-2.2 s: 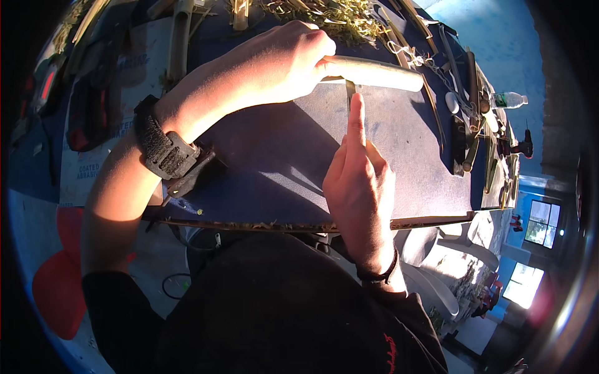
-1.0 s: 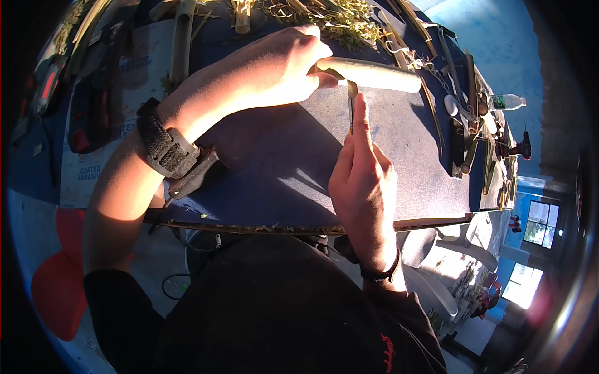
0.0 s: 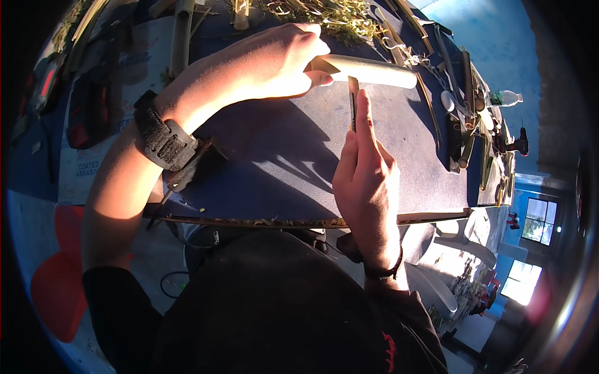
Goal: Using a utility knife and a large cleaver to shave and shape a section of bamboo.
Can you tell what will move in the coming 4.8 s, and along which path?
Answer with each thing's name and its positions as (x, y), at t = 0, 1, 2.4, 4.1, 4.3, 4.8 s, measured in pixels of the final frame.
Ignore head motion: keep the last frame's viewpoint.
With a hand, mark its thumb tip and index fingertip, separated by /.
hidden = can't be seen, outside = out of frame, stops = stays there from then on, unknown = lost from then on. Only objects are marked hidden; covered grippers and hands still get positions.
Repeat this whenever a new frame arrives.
pale green bamboo tube: (361, 71) (363, 71) (358, 62) (353, 70) (352, 69) (365, 103)
yellow utility knife: (353, 105) (350, 97) (353, 91) (392, 93) (413, 91) (436, 112)
left hand: (322, 81)/(320, 54) (318, 75)/(325, 55) (320, 76)/(321, 48) (317, 87)/(297, 74) (313, 87)/(299, 71) (304, 108)/(324, 78)
right hand: (354, 140)/(369, 89) (351, 136)/(359, 87) (357, 125)/(364, 72) (387, 103)/(388, 70) (410, 103)/(414, 84) (429, 117)/(432, 119)

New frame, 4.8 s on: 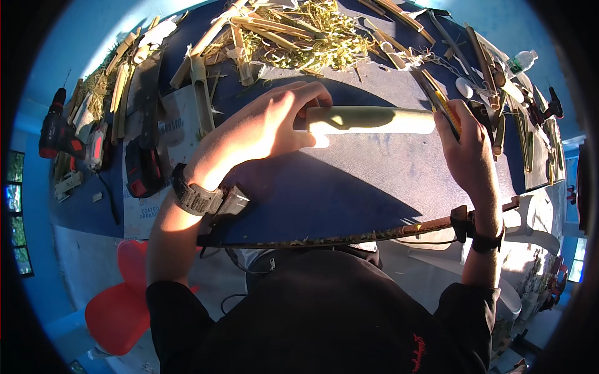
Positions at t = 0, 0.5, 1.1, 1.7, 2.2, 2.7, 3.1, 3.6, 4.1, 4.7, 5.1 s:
pale green bamboo tube: (371, 120) (374, 134) (377, 156) stops
yellow utility knife: (445, 106) (444, 92) (437, 107) stops
left hand: (318, 140)/(327, 109) (333, 157)/(314, 129) (282, 310)/(273, 287) (265, 278)/(267, 276) (261, 265)/(257, 267) (256, 259)/(251, 260) (228, 278)/(222, 277) (112, 257)/(108, 245) (145, 123)/(123, 108) (162, 111)/(147, 113) (128, 129)/(135, 139)
right hand: (439, 113)/(444, 113) (450, 103)/(450, 107) (407, 268)/(400, 264) (373, 254)/(371, 247) (385, 255)/(388, 255) (394, 257)/(397, 257) (390, 230)/(393, 228) (534, 254)/(525, 255) unknown

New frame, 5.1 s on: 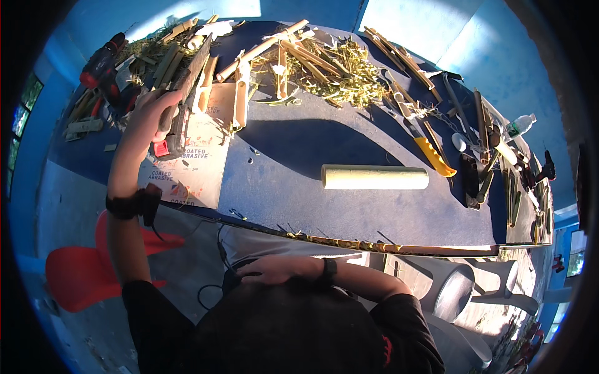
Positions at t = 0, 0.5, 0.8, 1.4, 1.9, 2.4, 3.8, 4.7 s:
pale green bamboo tube: (375, 178) (375, 178) (375, 178) (374, 179) (360, 134) (340, 139) (346, 137) (347, 138)
large black-handled cleaver: (189, 82) (329, 127) (393, 136) (465, 146) (404, 126) (365, 140) (360, 148) (359, 124)
left hand: (174, 93)/(175, 106) (322, 248)/(307, 191) (373, 250)/(377, 203) (327, 184)/(325, 168) (323, 152)/(321, 129) (331, 153)/(325, 136) (332, 147)/(333, 133) (328, 148)/(320, 136)
right hand: (244, 282)/(240, 272) (322, 247)/(314, 226) (372, 209)/(367, 212) (451, 212)/(440, 222) (440, 179)/(409, 205) (396, 192)/(372, 222) (376, 195)/(359, 232) (379, 170)/(361, 208)

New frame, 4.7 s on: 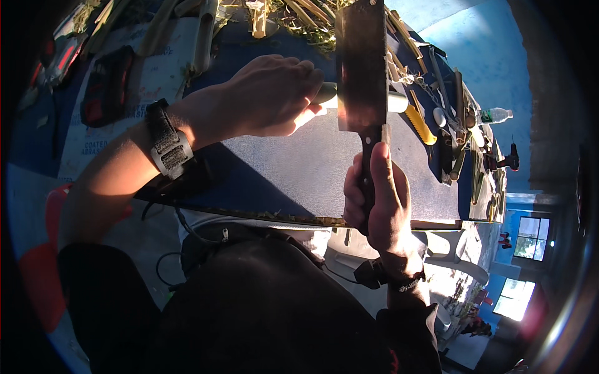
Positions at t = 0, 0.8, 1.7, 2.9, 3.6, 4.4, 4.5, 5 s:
large black-handled cleaver: (363, 84) (362, 95) (360, 61) (363, 123) (361, 79) (368, 123) (368, 136) (366, 122)
right hand: (388, 144)/(356, 184) (385, 149)/(356, 196) (384, 103)/(354, 157) (385, 182)/(353, 221) (387, 128)/(357, 178) (395, 178)/(362, 213) (394, 195)/(360, 230) (391, 179)/(361, 214)

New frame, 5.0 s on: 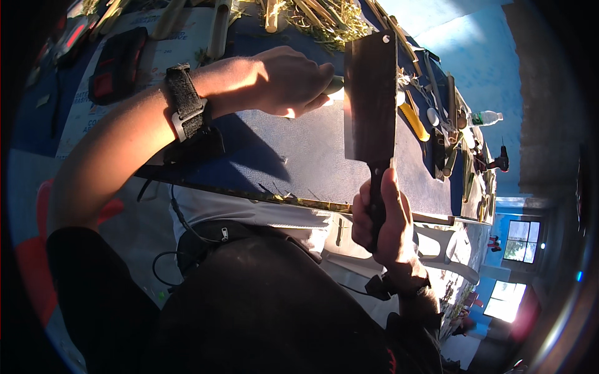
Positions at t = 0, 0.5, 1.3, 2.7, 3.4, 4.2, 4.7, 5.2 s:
pale green bamboo tube: (338, 87) (349, 93) (338, 86) stops
large black-handled cleaver: (371, 114) (365, 50) (372, 116) (378, 126) (371, 67) (379, 115) (371, 59) (377, 122)
left hand: (320, 98)/(309, 79) (309, 92)/(313, 77) (323, 96)/(311, 78) (320, 96)/(313, 82) (311, 88)/(313, 82) (317, 90)/(314, 81) (312, 91)/(316, 75) (321, 90)/(314, 77)
right hand: (393, 166)/(365, 201) (397, 81)/(371, 120) (401, 165)/(369, 199) (413, 174)/(380, 209) (408, 99)/(382, 135) (418, 154)/(386, 191) (406, 94)/(377, 127) (413, 162)/(383, 202)

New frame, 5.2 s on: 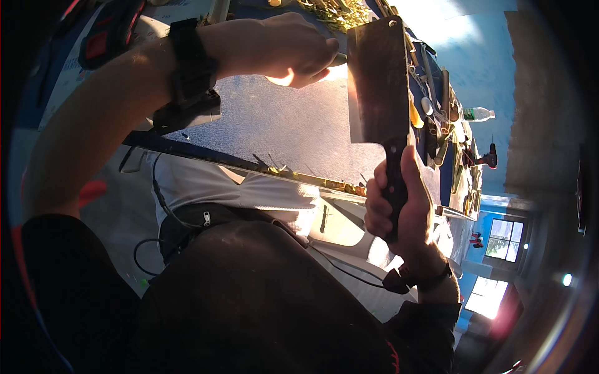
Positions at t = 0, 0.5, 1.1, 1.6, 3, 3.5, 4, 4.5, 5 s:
large black-handled cleaver: (379, 99) (379, 109) (372, 32) (378, 104) (378, 52) (379, 108) (374, 51) (376, 56) (379, 131)
left hand: (319, 67)/(313, 53) (317, 68)/(312, 53) (309, 67)/(312, 54) (315, 69)/(310, 52) (301, 68)/(308, 52) (314, 71)/(309, 53) stops
right hand: (414, 142)/(382, 181) (418, 154)/(384, 191) (401, 69)/(374, 102) (406, 154)/(374, 189) (394, 89)/(366, 125) (402, 163)/(376, 208) (396, 90)/(371, 133) (400, 91)/(371, 127) (412, 180)/(379, 217)

